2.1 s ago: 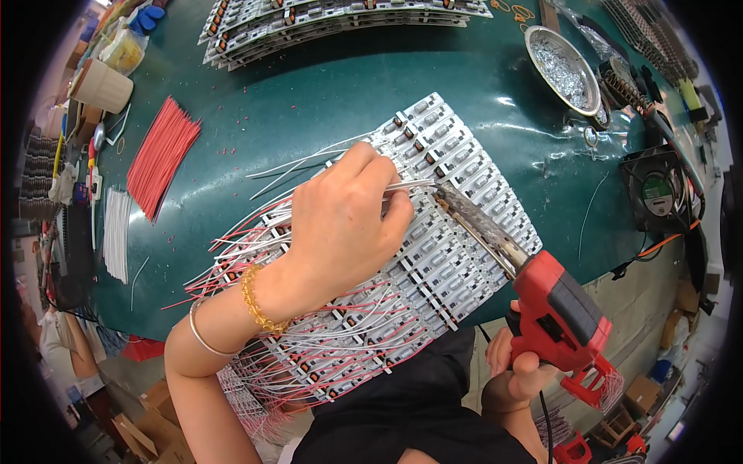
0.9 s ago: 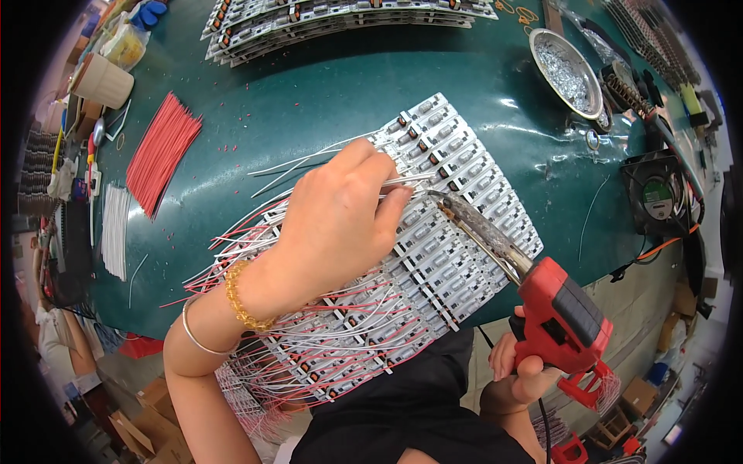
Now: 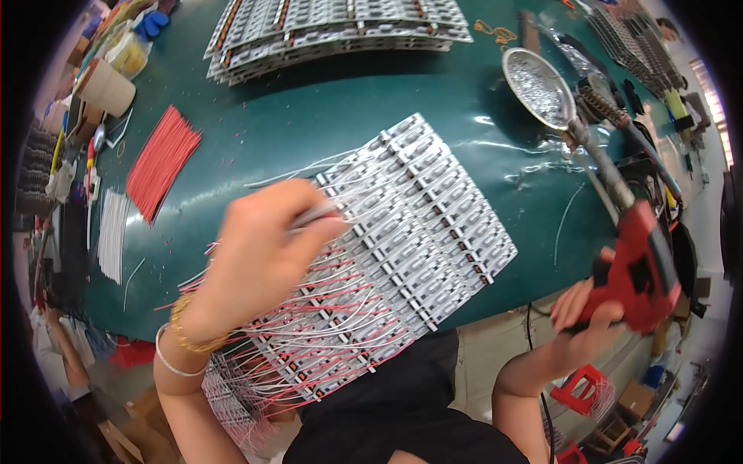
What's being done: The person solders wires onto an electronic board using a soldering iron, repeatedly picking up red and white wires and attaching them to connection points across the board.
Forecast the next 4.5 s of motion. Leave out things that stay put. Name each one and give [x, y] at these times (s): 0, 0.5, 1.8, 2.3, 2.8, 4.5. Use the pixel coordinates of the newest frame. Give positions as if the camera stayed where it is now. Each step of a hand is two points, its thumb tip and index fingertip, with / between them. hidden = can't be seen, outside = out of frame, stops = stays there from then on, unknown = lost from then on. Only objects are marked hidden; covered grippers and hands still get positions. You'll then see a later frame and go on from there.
red soldering gun: [636, 238] [522, 302] [522, 317] [521, 319] [537, 326] [524, 328]
small bunch of white wires: [313, 215] [375, 210] [382, 227] [386, 228] [373, 190] hidden
left hand: [338, 226]/[322, 221] [375, 215]/[366, 213] [381, 232]/[374, 229] [386, 231]/[379, 228] [367, 200]/[351, 200] unknown
right hand: [623, 309]/[600, 252] [510, 370]/[493, 316] [504, 389]/[491, 333] [507, 384]/[496, 328] [516, 395]/[506, 330] [499, 399]/[494, 337]

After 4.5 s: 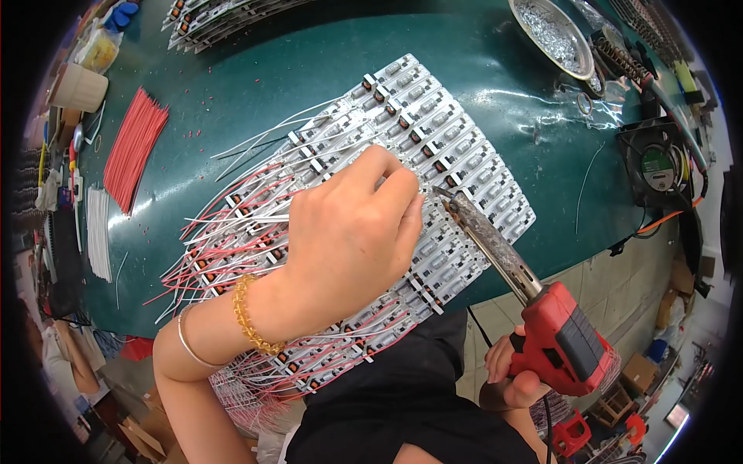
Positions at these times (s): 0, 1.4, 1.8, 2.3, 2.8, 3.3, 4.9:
red soldering gun: [550, 311] [550, 321] [557, 323] [549, 318] [565, 325] [534, 325] [556, 341]
small bunch of white wires: hidden [287, 228] [289, 229] [290, 230] [408, 226] [411, 231] hidden
right hand: [518, 393]/[516, 318] [527, 397]/[515, 324] [524, 404]/[516, 331] [523, 395]/[517, 317] [541, 399]/[527, 319] [502, 396]/[502, 350] [529, 408]/[527, 337]

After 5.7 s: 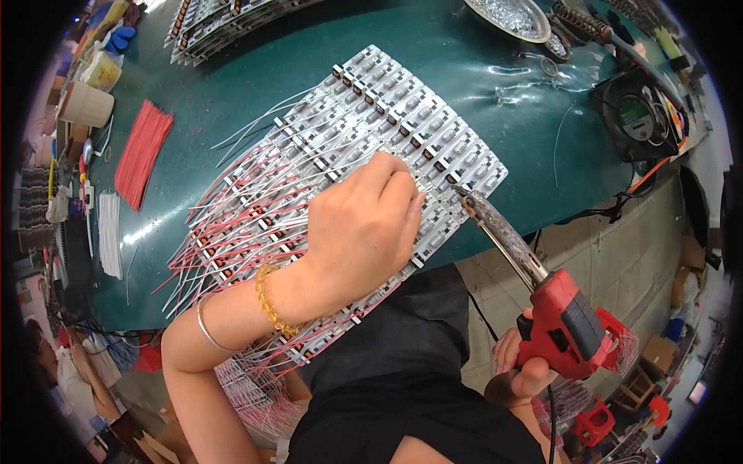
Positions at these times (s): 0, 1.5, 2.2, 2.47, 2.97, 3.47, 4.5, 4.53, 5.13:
red soldering gun: [555, 298] [569, 297] [610, 281] [576, 305] [563, 324] [554, 322] [650, 260] [645, 256] [519, 146]
single white wire: hidden hidden hidden [105, 225] [435, 226] hidden hidden hidden hidden
small bunch of red wires: hidden hidden hidden hidden hidden hidden [158, 136] [157, 133] [293, 107]
left hand: [414, 196]/[407, 200] [360, 203]/[361, 191] [137, 245]/[135, 244] [116, 235]/[113, 228] [428, 224]/[430, 221] [431, 221]/[434, 218] [156, 137]/[152, 138] [155, 135]/[151, 137] [310, 97]/[301, 106]
right hand: [539, 372]/[525, 301] [550, 371]/[532, 295] [570, 346]/[581, 277] [537, 378]/[546, 297] [544, 394]/[529, 320] [525, 391]/[523, 327] [589, 339]/[607, 245] [592, 339]/[610, 243] [535, 252]/[498, 184]

